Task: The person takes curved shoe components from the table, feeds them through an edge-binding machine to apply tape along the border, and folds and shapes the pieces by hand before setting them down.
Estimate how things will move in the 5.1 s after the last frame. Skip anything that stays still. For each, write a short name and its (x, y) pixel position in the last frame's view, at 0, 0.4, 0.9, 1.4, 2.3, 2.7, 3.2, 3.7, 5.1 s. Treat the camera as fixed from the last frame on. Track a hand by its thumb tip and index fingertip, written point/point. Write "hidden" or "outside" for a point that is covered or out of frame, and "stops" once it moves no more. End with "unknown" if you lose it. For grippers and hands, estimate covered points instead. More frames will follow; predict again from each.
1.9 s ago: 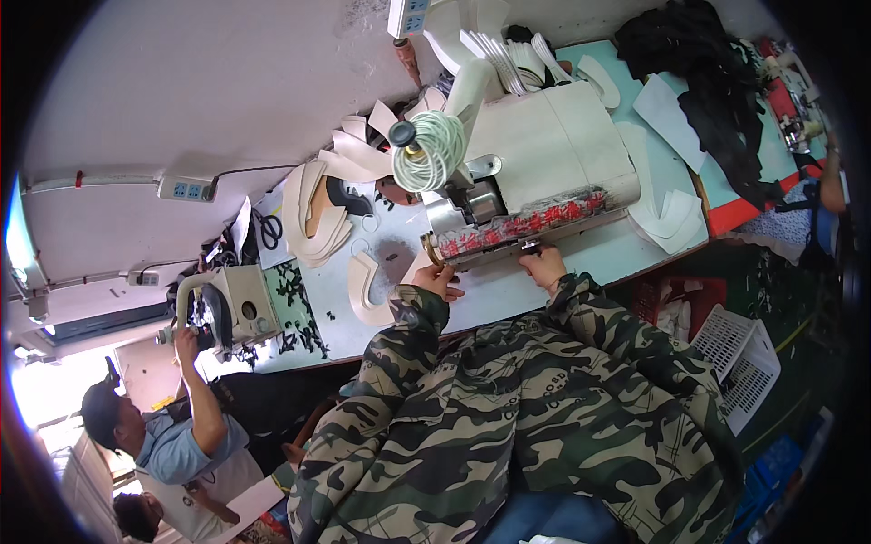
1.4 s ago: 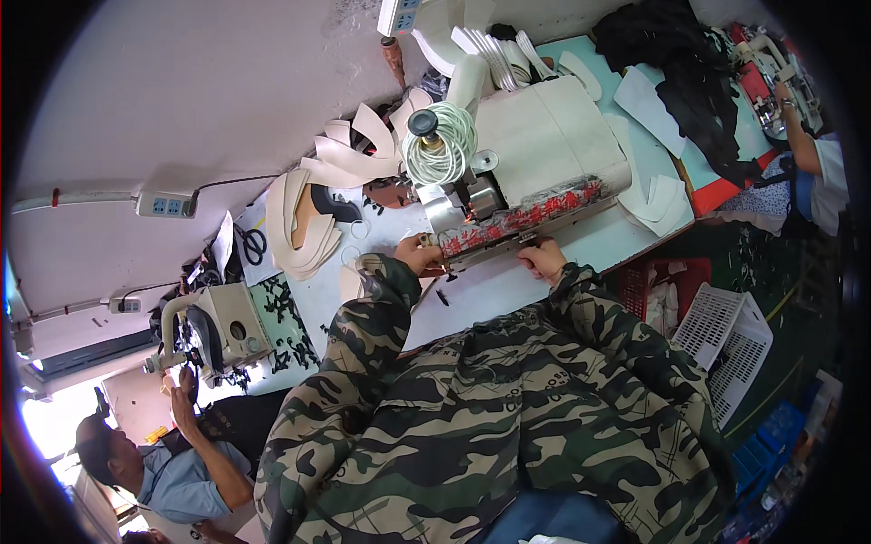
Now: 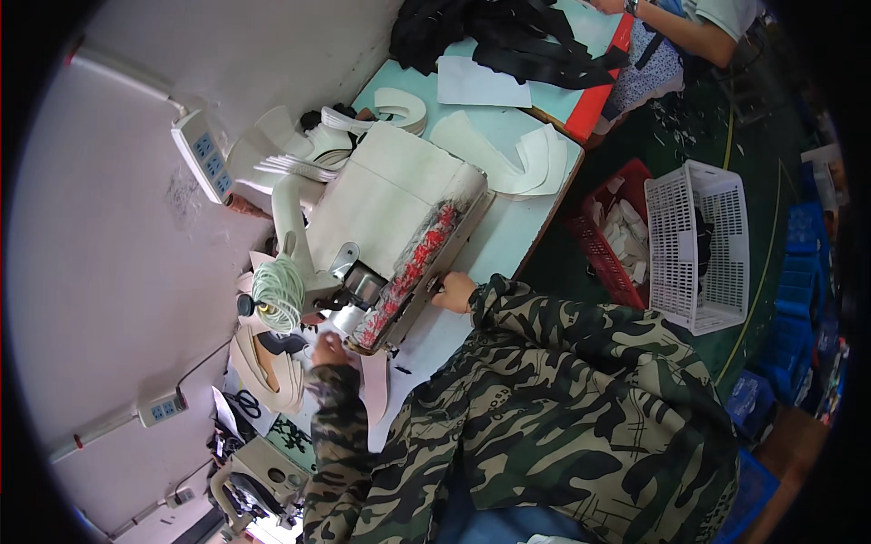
curved cream shoe piece: (376, 384) (376, 375) (385, 358) (376, 313) (379, 280) (412, 266) (435, 273) (421, 286) (489, 154)
left hand: (339, 337)/(334, 333) (367, 365)/(358, 364) (367, 352)/(372, 347) (352, 316)/(357, 325) (354, 305)/(358, 315) (402, 304)/(413, 308) (408, 306)/(421, 320) (403, 295)/(417, 298) (332, 336)/(319, 315)
right hand: (435, 299)/(437, 289) (430, 303)/(441, 298) (390, 354)/(393, 351) (400, 290)/(406, 287) (430, 335)/(408, 323) (445, 365)/(429, 354) (434, 308)/(428, 300) (434, 312)/(425, 300) (533, 147)/(529, 143)

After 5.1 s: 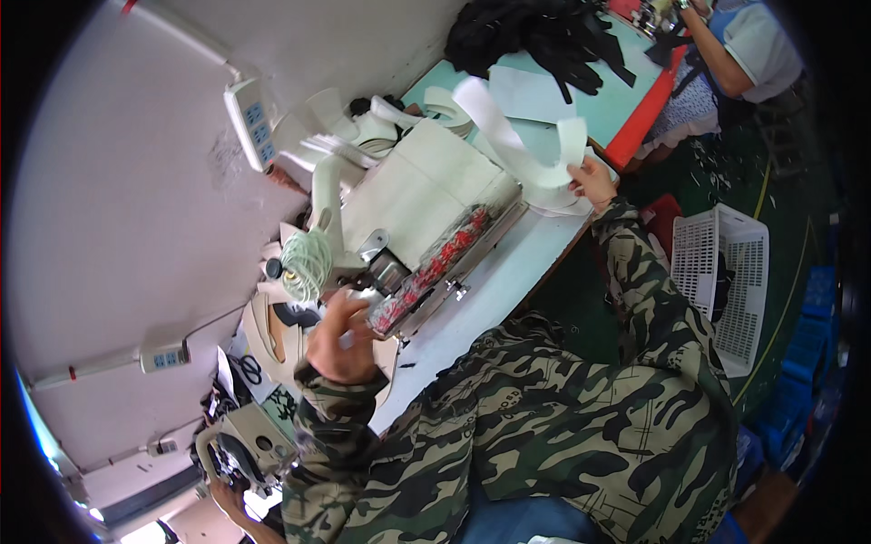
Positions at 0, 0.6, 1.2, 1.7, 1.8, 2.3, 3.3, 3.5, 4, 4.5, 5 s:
curved cream shoe piece: (528, 166) (542, 194) (542, 194) (542, 194) (542, 194) (542, 194) (542, 194) (542, 194) hidden hidden hidden
curved cream shoe piece: (386, 360) (383, 363) (377, 328) (394, 304) (394, 303) (389, 281) (439, 270) (456, 243) (532, 163) (541, 191) (541, 191)
curved cream shoe piece: hidden hidden (379, 373) (379, 373) (379, 373) (379, 373) (379, 373) (379, 373) (379, 373) (384, 369) (407, 332)
left hand: (355, 313)/(345, 290) (378, 352)/(369, 355) (357, 330)/(362, 324) (381, 304)/(386, 311) (378, 298)/(384, 302) (375, 287)/(378, 296) (438, 310)/(444, 318) (438, 305)/(437, 303) (346, 332)/(334, 319) (376, 354)/(368, 351) (402, 327)/(404, 321)
right hand: (571, 165)/(568, 160) (385, 253)/(396, 238) (305, 266)/(296, 238) (428, 285)/(430, 281) (424, 290)/(426, 287) (435, 285)/(425, 274) (464, 303)/(459, 300) (470, 248)/(463, 247) (545, 172)/(542, 171) (494, 278)/(495, 284) (424, 331)/(421, 325)

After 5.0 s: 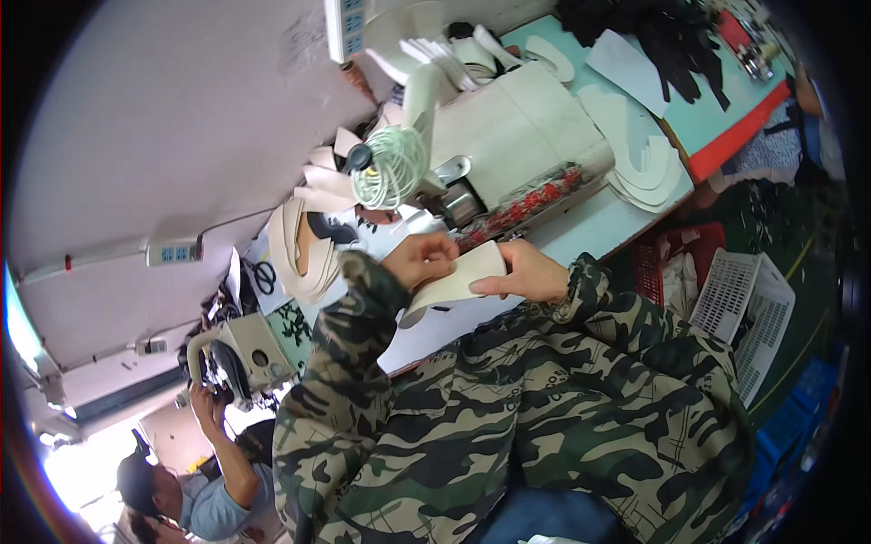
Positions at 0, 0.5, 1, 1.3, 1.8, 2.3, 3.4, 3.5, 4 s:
curved cream shoe piece: (456, 276) (454, 240) (466, 211) (462, 197) (512, 194) (532, 225) (579, 217) (581, 212) (574, 233)
left hand: (449, 269)/(451, 264) (424, 229)/(426, 240) (429, 216)/(425, 221) (429, 220)/(424, 223) (476, 233)/(488, 250) (502, 254)/(508, 264) (556, 230)/(555, 231) (566, 201)/(571, 203) (546, 203)/(557, 214)
right hand: (476, 280)/(471, 273) (487, 233)/(488, 228) (509, 221)/(504, 211) (527, 228)/(518, 213) (531, 299)/(519, 281) (528, 249)/(519, 241) (577, 229)/(572, 220) (565, 250)/(562, 236) (584, 212)/(571, 202)

